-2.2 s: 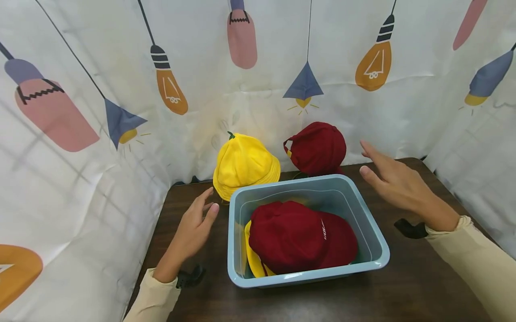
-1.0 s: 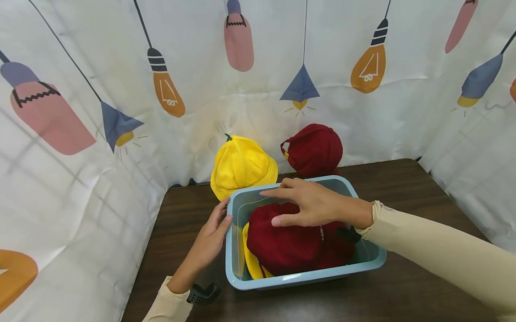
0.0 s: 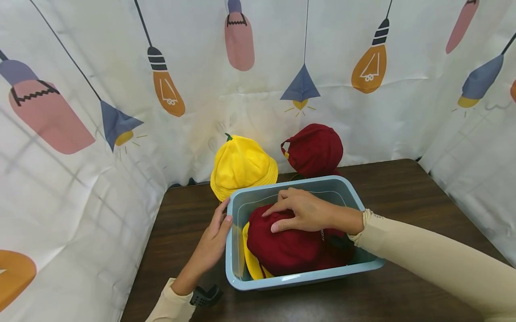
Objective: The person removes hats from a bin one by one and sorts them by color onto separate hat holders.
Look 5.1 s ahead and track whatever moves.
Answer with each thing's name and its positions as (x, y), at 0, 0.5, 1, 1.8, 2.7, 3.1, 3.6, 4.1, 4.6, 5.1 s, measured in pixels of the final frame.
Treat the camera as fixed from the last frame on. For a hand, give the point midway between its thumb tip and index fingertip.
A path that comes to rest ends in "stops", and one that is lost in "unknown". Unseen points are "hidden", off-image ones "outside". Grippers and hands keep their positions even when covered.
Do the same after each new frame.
dark red baseball cap: (293, 241) (292, 240) (294, 234) (295, 217) (306, 178) (314, 153) (328, 126) (332, 111) (320, 131) (317, 145)
right hand: (260, 226) (265, 220) (274, 208) (285, 184) (302, 139) (315, 111) (334, 86) (337, 78) (320, 98) (314, 116)

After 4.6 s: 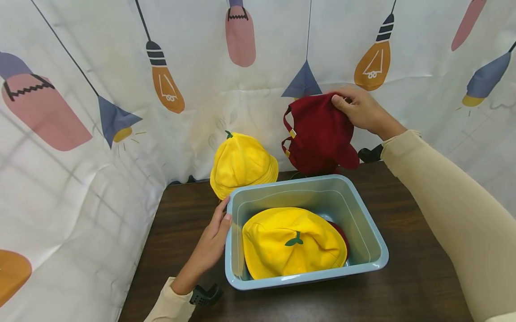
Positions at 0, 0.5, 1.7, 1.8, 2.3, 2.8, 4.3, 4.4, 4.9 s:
dark red baseball cap: (322, 130) (319, 143) stops
left hand: (221, 207) (221, 207) (220, 207) (220, 207) (225, 184) (275, 130) (294, 132) stops
right hand: (322, 96) (316, 114) (316, 122) (318, 121) (340, 111) (351, 119) (336, 141) stops

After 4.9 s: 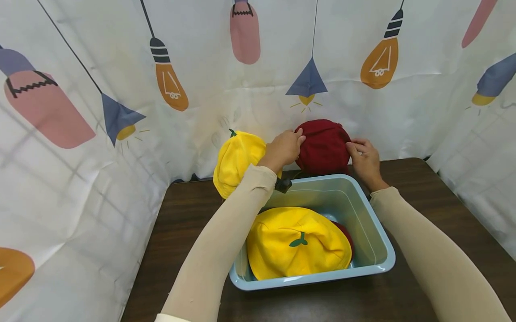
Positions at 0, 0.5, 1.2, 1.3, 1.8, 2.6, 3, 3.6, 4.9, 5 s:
yellow bucket hat with green sprout: (298, 243) (298, 243) (298, 243) (298, 243) (298, 243) (298, 243) (298, 243) (295, 244) (302, 231) (302, 228)
left hand: (297, 133) (298, 130) (277, 137) (266, 141) (233, 165) (222, 201) (226, 208) stops
right hand: (341, 144) (347, 138) (351, 117) (346, 119) (312, 151) (277, 217) (278, 236) (279, 240) (296, 210) (297, 206)

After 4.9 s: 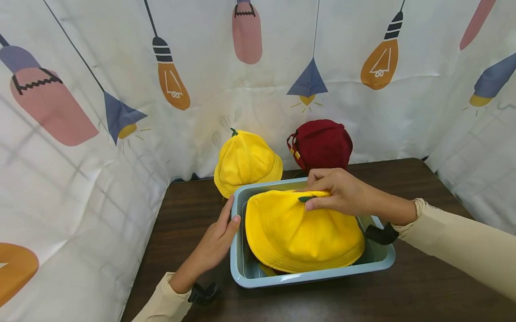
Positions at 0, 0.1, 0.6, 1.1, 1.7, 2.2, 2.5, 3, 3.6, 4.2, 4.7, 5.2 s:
yellow bucket hat with green sprout: (303, 229) (304, 226) (301, 206) (287, 174) (269, 142) (254, 118) (244, 126) (237, 148) (241, 158) stops
left hand: (227, 208) (227, 208) (227, 207) (226, 207) (227, 207) (227, 208) (227, 208) (227, 208) (227, 209) (205, 166) (211, 140) (212, 141)
right hand: (298, 208) (299, 204) (300, 177) (282, 144) (258, 107) (242, 84) (227, 93) (217, 118) (224, 128) (252, 118) (253, 137) (253, 140)

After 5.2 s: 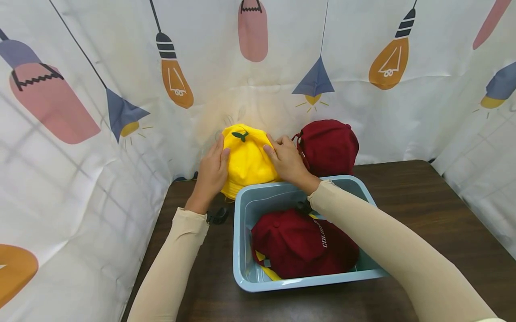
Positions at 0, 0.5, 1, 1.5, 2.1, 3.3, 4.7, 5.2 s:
dark red baseball cap with white lettering: (302, 243) (302, 243) (302, 243) (302, 243) (302, 243) (301, 247) (315, 207) (327, 165)
left hand: (216, 140) (216, 145) (215, 146) (212, 152) (227, 190) (234, 209) stops
right hand: (258, 140) (258, 144) (259, 144) (263, 135) (265, 189) (264, 238) (308, 182) (332, 142)

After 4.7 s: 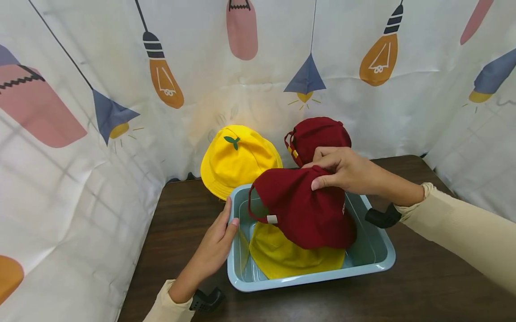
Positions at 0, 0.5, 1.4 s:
dark red baseball cap with white lettering: (307, 206) (318, 163) (344, 95)
right hand: (300, 180) (322, 140) (351, 68)

